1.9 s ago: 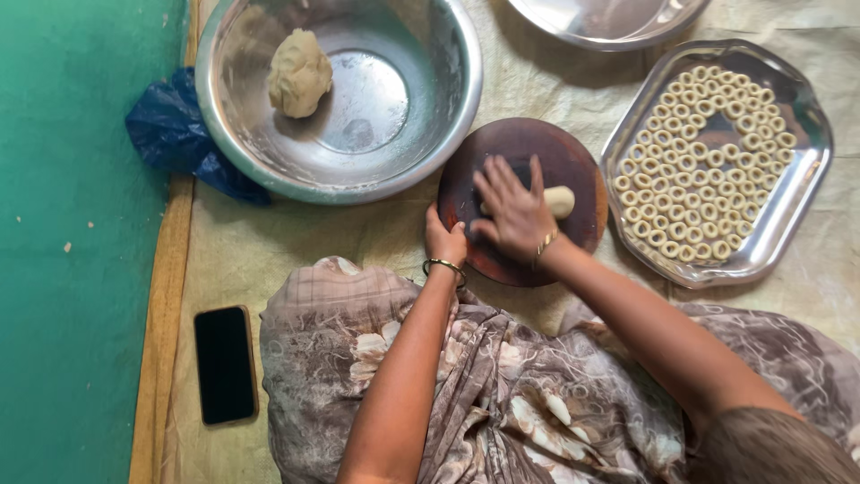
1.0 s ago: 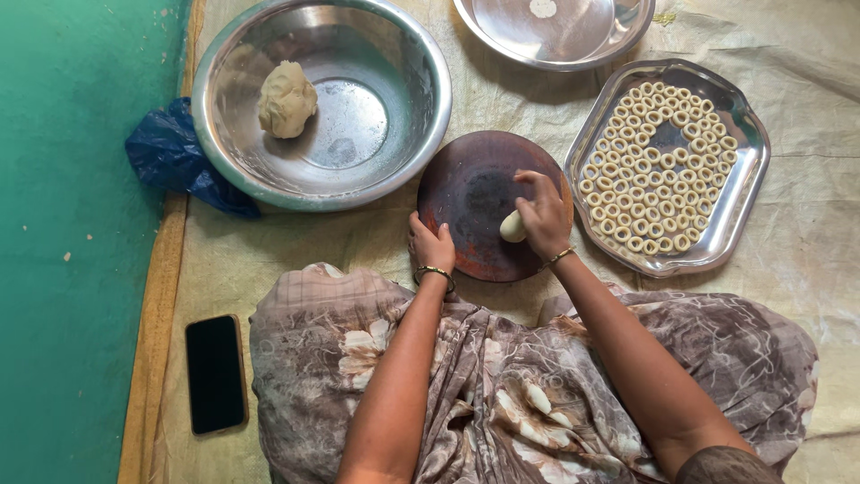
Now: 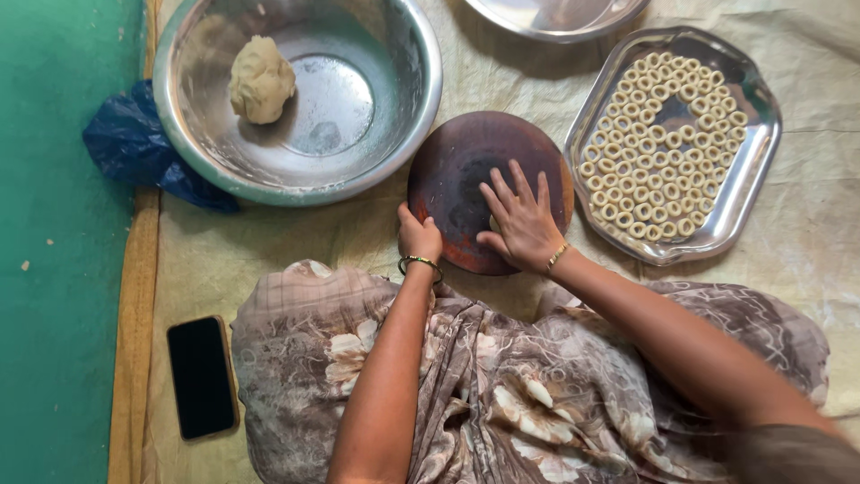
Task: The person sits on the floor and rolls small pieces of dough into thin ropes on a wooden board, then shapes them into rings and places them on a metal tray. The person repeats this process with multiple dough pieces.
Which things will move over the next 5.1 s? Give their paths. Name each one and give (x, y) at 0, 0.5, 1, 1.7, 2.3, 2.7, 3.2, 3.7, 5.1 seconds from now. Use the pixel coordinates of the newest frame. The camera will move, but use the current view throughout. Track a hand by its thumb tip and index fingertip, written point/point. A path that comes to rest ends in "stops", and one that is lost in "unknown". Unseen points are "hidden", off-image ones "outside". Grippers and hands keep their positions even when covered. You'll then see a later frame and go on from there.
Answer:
small pale dough roll: (511, 223) (508, 201) (500, 190) (498, 198) (496, 205) (500, 214) (492, 154) (500, 234) (501, 224)
right hand: (478, 238)/(488, 186) (477, 210)/(483, 157) (468, 171)/(489, 116) (458, 177)/(467, 127) (463, 233)/(473, 181) (478, 251)/(483, 199) (474, 114)/(498, 68) (492, 298)/(505, 236) (482, 244)/(491, 199)

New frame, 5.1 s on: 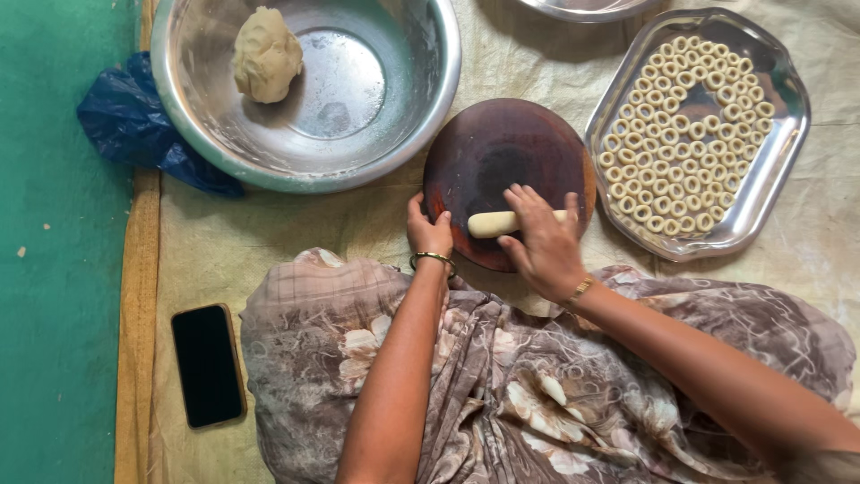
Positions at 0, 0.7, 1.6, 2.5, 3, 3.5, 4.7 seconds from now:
small pale dough roll: (521, 222) (520, 162) (531, 163) (536, 239) (539, 214) (507, 205) (523, 200)
right hand: (500, 242)/(512, 195) (456, 121)/(483, 69) (478, 107)/(518, 73) (457, 264)/(461, 231) (562, 168)/(561, 167) (538, 170)/(552, 141) (472, 203)/(497, 159)

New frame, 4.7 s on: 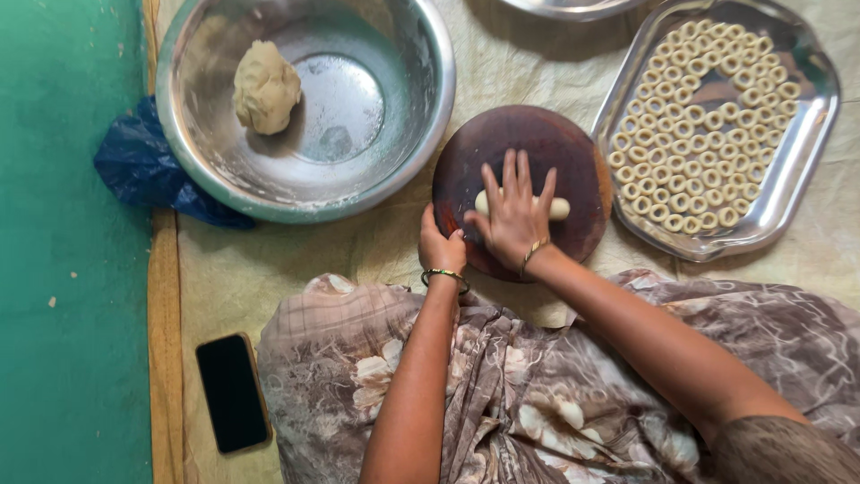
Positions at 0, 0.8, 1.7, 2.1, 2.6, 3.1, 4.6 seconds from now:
small pale dough roll: (521, 206) (515, 224) (535, 167) (534, 230) (532, 231) (534, 217) hidden
left hand: (462, 231)/(429, 203) (453, 233)/(428, 202) (459, 239)/(436, 202) (459, 235)/(434, 207) (508, 239)/(508, 204) (539, 237)/(523, 201) (450, 218)/(425, 199)
right hand: (469, 214)/(490, 166) (463, 272)/(476, 212) (492, 132)/(518, 83) (482, 286)/(505, 228) (548, 250)/(558, 214) (546, 230)/(555, 190) (467, 221)/(476, 196)

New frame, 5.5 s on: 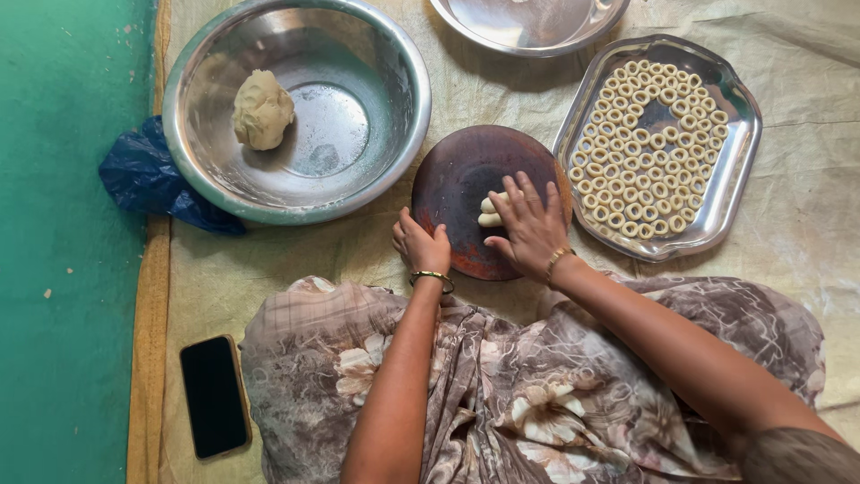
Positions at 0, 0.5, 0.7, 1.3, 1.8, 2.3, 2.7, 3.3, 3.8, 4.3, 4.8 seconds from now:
small pale dough roll: (500, 211) (480, 157) (481, 173) (505, 221) (511, 237) (513, 250) (506, 240) (509, 213) (486, 175) (492, 196) (494, 191)
left hand: (442, 227)/(405, 207) (471, 245)/(420, 200) (472, 248)/(421, 202) (459, 256)/(444, 227) (516, 344)/(511, 335) (505, 352)/(488, 340) (505, 350)/(490, 341) (455, 239)/(429, 217) (451, 233)/(406, 210) stops
right hand: (484, 237)/(492, 193) (455, 120)/(470, 78) (453, 145)/(467, 102) (481, 260)/(486, 214) (501, 276)/(521, 237) (504, 290)/(532, 251) (496, 281)/(519, 241) (487, 219)/(501, 180) (465, 154)/(475, 116) (471, 212)/(482, 162) (479, 206)/(483, 160)

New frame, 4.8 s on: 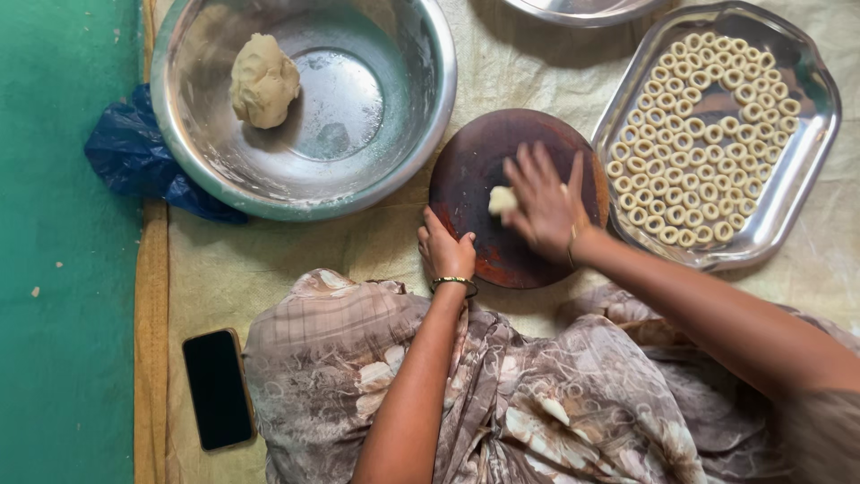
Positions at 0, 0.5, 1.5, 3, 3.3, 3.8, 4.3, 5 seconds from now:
small pale dough roll: (524, 199) (524, 191) (528, 182) (525, 239) (536, 237) (522, 193) (546, 238) (546, 234)
left hand: (472, 237)/(423, 207) (472, 238)/(425, 207) (465, 240)/(433, 206) (498, 217)/(464, 188) (605, 267)/(580, 211) (601, 171)/(569, 117) (632, 274)/(601, 216) (628, 283)/(609, 222)
right hand: (506, 215)/(514, 162) (500, 198)/(523, 142) (476, 122)/(512, 80) (512, 265)/(523, 214) (665, 191)/(717, 154) (718, 168)/(744, 143) (725, 168)/(743, 145) (750, 170)/(742, 144)

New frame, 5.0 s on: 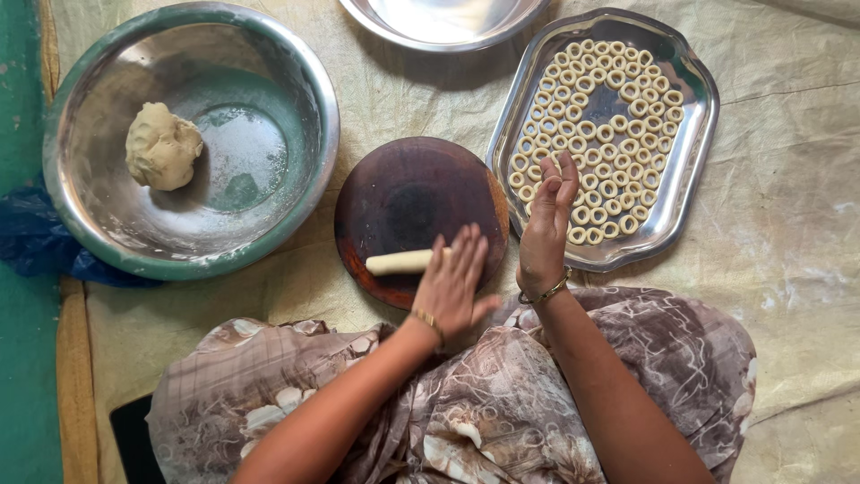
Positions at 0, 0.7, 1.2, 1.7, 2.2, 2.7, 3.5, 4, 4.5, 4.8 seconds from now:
small pale dough roll: (419, 261) (412, 205) (433, 277) (411, 196) (444, 278) (420, 199) (437, 220) (442, 242) (441, 266) (426, 246)
left hand: (503, 298)/(481, 239) (482, 155)/(441, 109) (509, 327)/(489, 266) (478, 149)/(447, 103) (514, 335)/(496, 271) (465, 144)/(434, 94) (482, 211)/(457, 160) (491, 258)/(455, 204) (488, 293)/(467, 243) (460, 249)/(452, 234)
right hand: (560, 182)/(566, 152) (547, 186)/(549, 158) (527, 188)/(532, 158) (528, 187)/(532, 156) (519, 196)/(520, 166) (510, 195)/(511, 166) (514, 197)/(525, 166) (526, 191)/(537, 163) (549, 186)/(555, 156) (475, 224)/(475, 195)

